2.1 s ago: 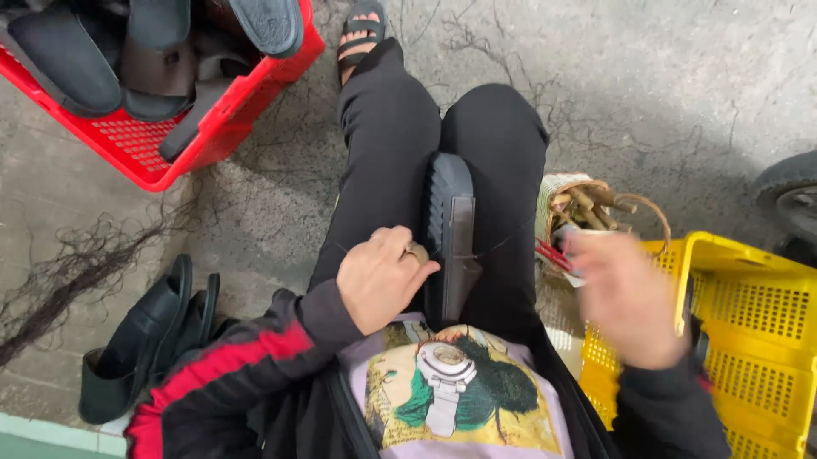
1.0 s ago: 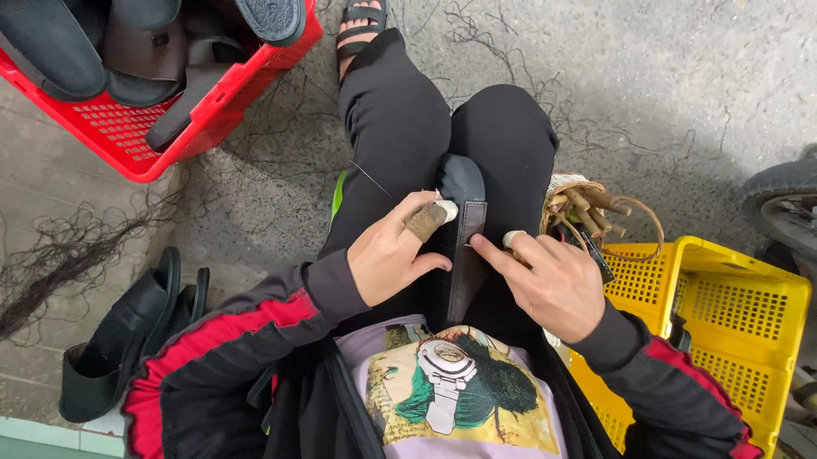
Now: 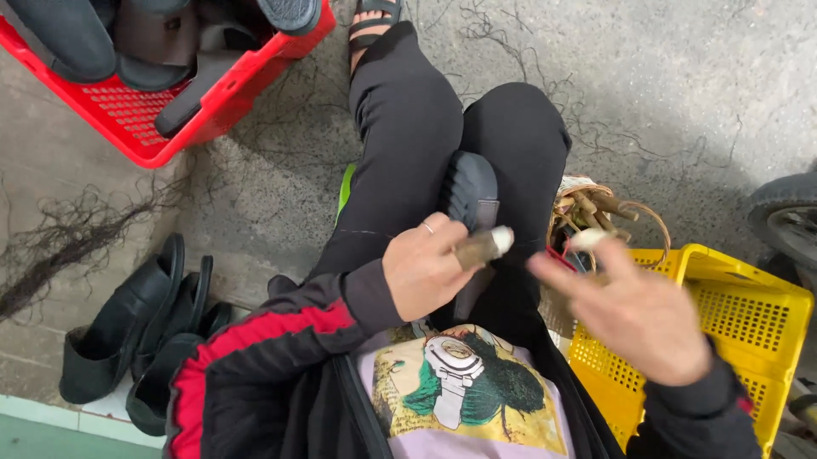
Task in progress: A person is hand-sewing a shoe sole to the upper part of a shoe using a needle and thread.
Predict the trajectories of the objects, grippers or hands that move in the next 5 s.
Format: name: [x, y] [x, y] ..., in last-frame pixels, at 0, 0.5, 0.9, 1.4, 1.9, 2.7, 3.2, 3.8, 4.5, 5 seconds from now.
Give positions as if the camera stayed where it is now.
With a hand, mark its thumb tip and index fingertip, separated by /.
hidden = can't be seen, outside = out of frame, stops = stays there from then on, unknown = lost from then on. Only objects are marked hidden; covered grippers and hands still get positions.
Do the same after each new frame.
wooden-handled sewing awl: [581, 264] [728, 276] [538, 281] [516, 244] [519, 244] [505, 240] [515, 247] [512, 246] [701, 267] [598, 274]
black sewing thread: [364, 233] [513, 247] [482, 235] [442, 220] [374, 190] [357, 232] [348, 255] [345, 254] [513, 249] [516, 243]
left hand: [477, 261]/[493, 240] [479, 293]/[455, 268] [447, 201]/[471, 224] [421, 178]/[419, 147] [463, 250]/[454, 207] [451, 254]/[450, 224] [445, 249]/[442, 224] [450, 244]/[448, 219] [473, 264]/[454, 277] [474, 272]/[452, 279]
right hand: [574, 274]/[537, 251] [785, 239]/[757, 228] [513, 270]/[499, 260] [518, 251]/[487, 228] [517, 251]/[484, 228] [500, 249]/[484, 228] [514, 254]/[479, 232] [504, 260]/[481, 233] [748, 258]/[747, 249] [643, 275]/[590, 254]

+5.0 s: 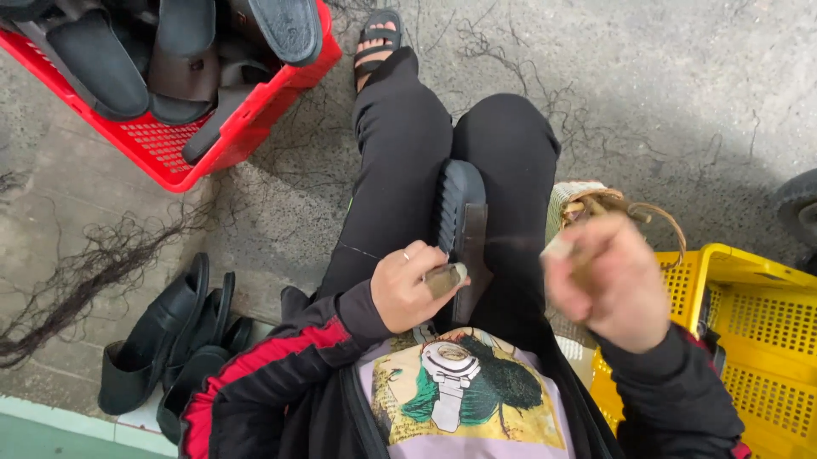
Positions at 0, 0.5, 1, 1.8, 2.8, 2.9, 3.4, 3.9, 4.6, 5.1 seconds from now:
wooden-handled sewing awl: [583, 270] [548, 266] [516, 263] hidden [495, 249] [487, 249] [529, 267] [503, 227] [477, 223] [487, 225]
black sewing thread: [504, 242] [512, 239] [455, 186] [370, 193] [362, 241] [360, 239] [394, 215] [432, 188] hidden hidden
left hand: [467, 272]/[446, 279] [447, 264]/[418, 264] [460, 82]/[456, 120] [468, 240]/[454, 196] [471, 249]/[461, 254] [463, 256]/[452, 263] [458, 235]/[446, 249] [366, 88]/[345, 83] [459, 241]/[428, 233] [478, 229]/[466, 198]
right hand: [624, 269]/[577, 252] [815, 292]/[816, 284] [494, 250]/[482, 242] [484, 235]/[470, 219] [510, 258]/[494, 240] [505, 257]/[490, 246] [505, 263]/[495, 250] [503, 233]/[484, 213] [487, 228]/[477, 215] [533, 258]/[497, 218]

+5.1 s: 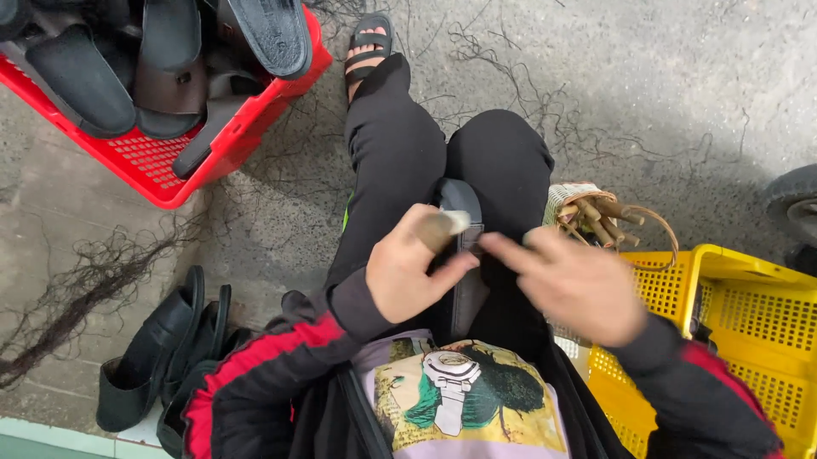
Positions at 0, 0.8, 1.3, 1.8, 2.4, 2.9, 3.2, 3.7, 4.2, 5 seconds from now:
wooden-handled sewing awl: [482, 245] [498, 247] [490, 259] [499, 233] [469, 229] [483, 235] [542, 250] [612, 235] [614, 237] [486, 252]
black sewing thread: hidden hidden [428, 192] hidden hidden hidden [361, 231] [506, 241] [517, 229] [361, 231]
left hand: [474, 250]/[461, 221] [464, 274]/[421, 251] [384, 85]/[403, 129] [465, 257]/[446, 205] [464, 253]/[431, 200] [446, 252]/[441, 216] [468, 243]/[492, 229] [464, 258]/[464, 251] [459, 254]/[432, 236] [461, 252]/[439, 205]
right hand: [529, 277]/[492, 239] [483, 286]/[490, 223] [490, 241]/[474, 237] [508, 245]/[475, 225] [481, 239]/[471, 223] [486, 243]/[473, 221] [546, 277]/[506, 255] [637, 220]/[627, 207] [515, 259]/[500, 246] [499, 254]/[488, 249]

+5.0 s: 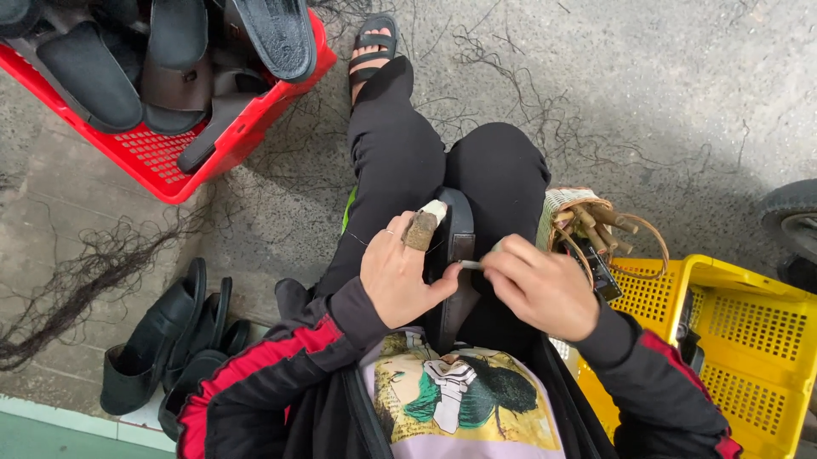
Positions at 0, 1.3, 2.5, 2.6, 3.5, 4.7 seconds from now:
wooden-handled sewing awl: [479, 265] [504, 266] [474, 238] [471, 235] [629, 259] [510, 253]
black sewing thread: [360, 240] [434, 190] hidden hidden [496, 234] [375, 158]
left hand: [455, 263]/[436, 218] [420, 84]/[456, 114] [435, 257]/[442, 240] [438, 237]/[430, 228] [457, 264]/[438, 259] [457, 265]/[448, 211]
right hand: [491, 267]/[481, 262] [479, 252]/[467, 244] [476, 242]/[463, 219] [470, 247]/[463, 224] [536, 279]/[535, 247] [499, 255]/[473, 236]

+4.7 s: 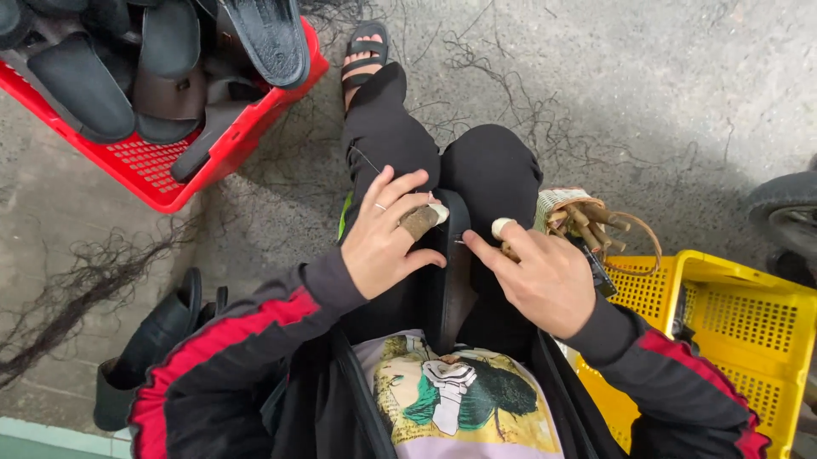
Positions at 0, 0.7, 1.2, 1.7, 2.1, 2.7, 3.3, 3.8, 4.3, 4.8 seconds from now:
wooden-handled sewing awl: [504, 250] [468, 246] [525, 253] [468, 268] [481, 284] [570, 317] [497, 278] [498, 275] stops
black sewing thread: [368, 161] hidden hidden [506, 240] hidden hidden [422, 242] [522, 246] [513, 177] [508, 199]
red-handled thread snips: [552, 271] [552, 271] [552, 271] [552, 271] [552, 271] [552, 271] [552, 271] [531, 260] [568, 269] [478, 244]
left hand: [452, 264]/[442, 210] [421, 264]/[436, 247] [450, 258]/[438, 233] [448, 259]/[430, 246] [419, 241]/[398, 235] [448, 269]/[431, 269] [440, 257]/[406, 242] [479, 277]/[457, 241] [470, 242]/[460, 236] [471, 240]/[463, 234]
right hand: [494, 253]/[467, 235] [468, 250]/[462, 234] [517, 268]/[477, 242] [466, 272]/[460, 264] [477, 279]/[474, 279] [547, 309]/[535, 297] [486, 265]/[474, 262] [524, 274]/[536, 253] [581, 278]/[576, 249] [474, 247]/[477, 230]

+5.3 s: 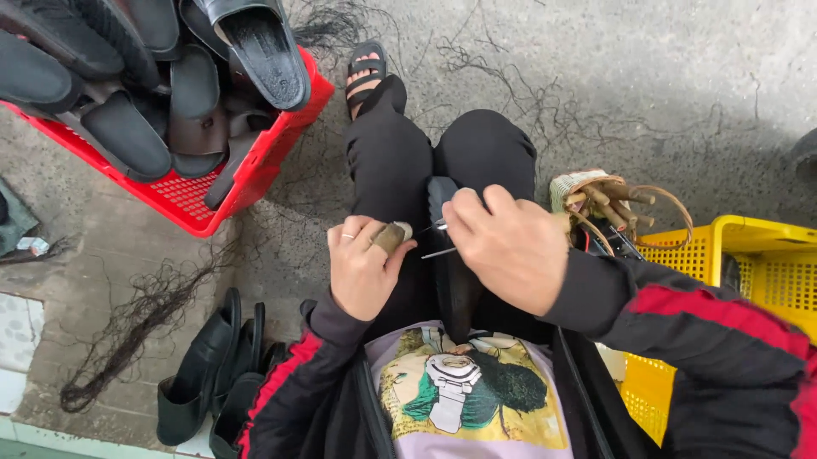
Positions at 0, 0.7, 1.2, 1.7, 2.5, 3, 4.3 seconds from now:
black slide sandal with brown strap: [452, 263] [452, 263] [452, 263] [448, 234] [449, 246] [452, 246] [442, 265]
wooden-handled sewing awl: [449, 251] hidden hidden [485, 264] [497, 326] [500, 333] [471, 347]
black sewing thread: [421, 232] [381, 182] [406, 190] [384, 234] [352, 298] [366, 284] [355, 325]
red-handled thread snips: [444, 226] [560, 240] [572, 263] stops
left hand: [421, 241]/[399, 240] [376, 203]/[362, 194] [399, 209]/[388, 204] [377, 258]/[370, 224] [470, 345]/[445, 278] [461, 343]/[445, 288] [440, 361]/[434, 350]
right hand: [463, 217]/[460, 211] [573, 252]/[569, 245] [586, 236]/[595, 212] [437, 250]/[488, 173] [470, 330]/[480, 265] [494, 342]/[474, 318] [467, 352]/[468, 327]

